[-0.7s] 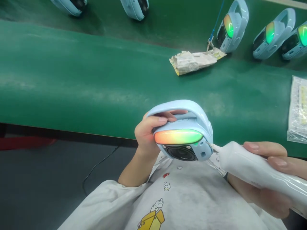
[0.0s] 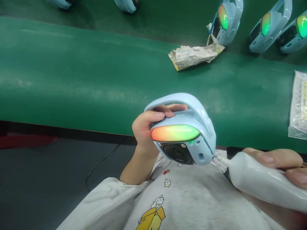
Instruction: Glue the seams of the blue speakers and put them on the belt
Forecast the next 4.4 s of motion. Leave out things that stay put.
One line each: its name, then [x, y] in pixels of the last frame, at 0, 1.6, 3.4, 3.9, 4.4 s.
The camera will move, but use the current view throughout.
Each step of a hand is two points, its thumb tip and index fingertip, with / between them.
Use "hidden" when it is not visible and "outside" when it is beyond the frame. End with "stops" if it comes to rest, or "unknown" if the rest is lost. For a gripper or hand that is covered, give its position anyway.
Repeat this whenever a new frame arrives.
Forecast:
white glue tube: [264, 182] [220, 205] hidden [263, 113] [244, 122]
light blue speaker: [181, 131] [181, 113] [180, 121] [144, 56] outside
left hand: [163, 115]/[167, 120] [144, 94]/[146, 120] [178, 115]/[177, 132] [122, 27]/[124, 37] outside
right hand: outside/[299, 184] [228, 218]/outside unknown

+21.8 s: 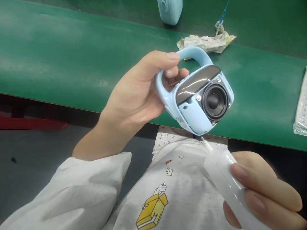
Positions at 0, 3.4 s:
white glue tube: [230, 185] [242, 106]
light blue speaker: [198, 93] outside
right hand: [242, 209]/[238, 219] [243, 102]/[236, 102]

